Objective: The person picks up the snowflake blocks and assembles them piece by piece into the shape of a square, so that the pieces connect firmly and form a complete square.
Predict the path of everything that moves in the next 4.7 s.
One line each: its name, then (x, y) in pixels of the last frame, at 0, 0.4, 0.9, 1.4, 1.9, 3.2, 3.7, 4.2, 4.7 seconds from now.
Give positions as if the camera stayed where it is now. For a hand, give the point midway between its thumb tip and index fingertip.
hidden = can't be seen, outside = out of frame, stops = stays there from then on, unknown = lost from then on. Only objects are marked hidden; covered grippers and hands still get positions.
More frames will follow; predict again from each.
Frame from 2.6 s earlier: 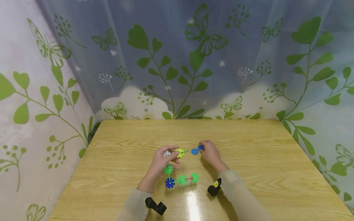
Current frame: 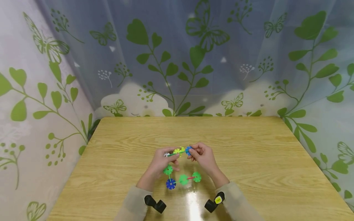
multicolored snowflake block assembly: (169, 170) (169, 171) (171, 169) (179, 176) (179, 184) (174, 180) (174, 180) (175, 179) (177, 178)
light blue snowflake block: (189, 151) (189, 150) (191, 149) (191, 148) (185, 154) (178, 149) stops
blue snowflake block: (195, 149) (195, 149) (195, 149) (195, 149) (195, 149) (194, 149) (196, 149) (192, 148) (186, 150)

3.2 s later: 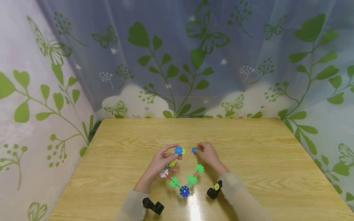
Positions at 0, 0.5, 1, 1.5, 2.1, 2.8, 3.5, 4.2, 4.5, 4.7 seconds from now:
multicolored snowflake block assembly: (174, 182) (174, 182) (175, 180) (177, 179) (181, 179) (184, 180) (180, 182) (174, 181) (171, 182) (170, 182)
light blue snowflake block: (179, 150) (178, 150) (177, 149) (178, 149) (179, 149) (179, 149) (176, 149) (168, 149) stops
blue snowflake block: (195, 150) (196, 150) (192, 150) (186, 151) (185, 150) (185, 150) (183, 151) (175, 152) stops
left hand: (178, 148) (178, 148) (177, 147) (178, 146) (180, 145) (182, 146) (180, 146) (173, 145) stops
right hand: (195, 145) (195, 148) (193, 148) (187, 150) (186, 150) (186, 151) (181, 151) (182, 149) (185, 145) (186, 143)

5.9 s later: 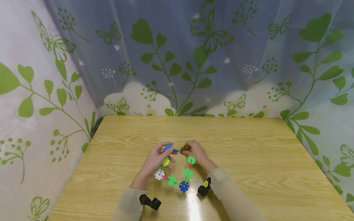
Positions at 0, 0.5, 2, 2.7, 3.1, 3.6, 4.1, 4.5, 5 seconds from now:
multicolored snowflake block assembly: (172, 180) (173, 179) (181, 177) (179, 179) (177, 178) (174, 179) stops
brown snowflake block: (184, 149) (190, 146) (182, 148) (181, 149) (180, 149) (177, 149) stops
right hand: (183, 148) (191, 143) (183, 147) (183, 146) (183, 145) (189, 141) (187, 144) (184, 145) (188, 147)

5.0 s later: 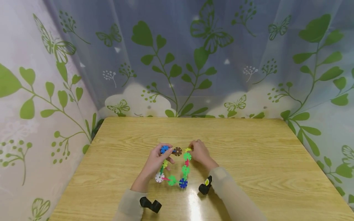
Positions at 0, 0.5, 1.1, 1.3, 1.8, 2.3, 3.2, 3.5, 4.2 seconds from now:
multicolored snowflake block assembly: (172, 180) (172, 180) (172, 180) (173, 180) (174, 180) (176, 180) (179, 181) (179, 180) (179, 175)
yellow snowflake block: (188, 150) (189, 151) (190, 150) (192, 148) (192, 148) (187, 150) (186, 150) (187, 149) (182, 145)

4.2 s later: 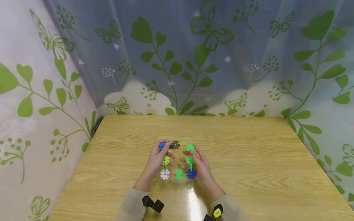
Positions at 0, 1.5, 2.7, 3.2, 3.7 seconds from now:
multicolored snowflake block assembly: (179, 174) (182, 178) (181, 180) (183, 179) (185, 177)
light blue snowflake block: (163, 146) (167, 150) (168, 150) (170, 150) (172, 150)
blue snowflake block: (171, 146) (175, 151) hidden hidden (179, 151)
brown snowflake block: (175, 144) (179, 150) (180, 151) (182, 150) (185, 151)
yellow snowflake block: (183, 144) (186, 150) (187, 151) (189, 151) (190, 152)
left hand: (170, 140) (175, 145) (177, 146) (178, 146) (181, 146)

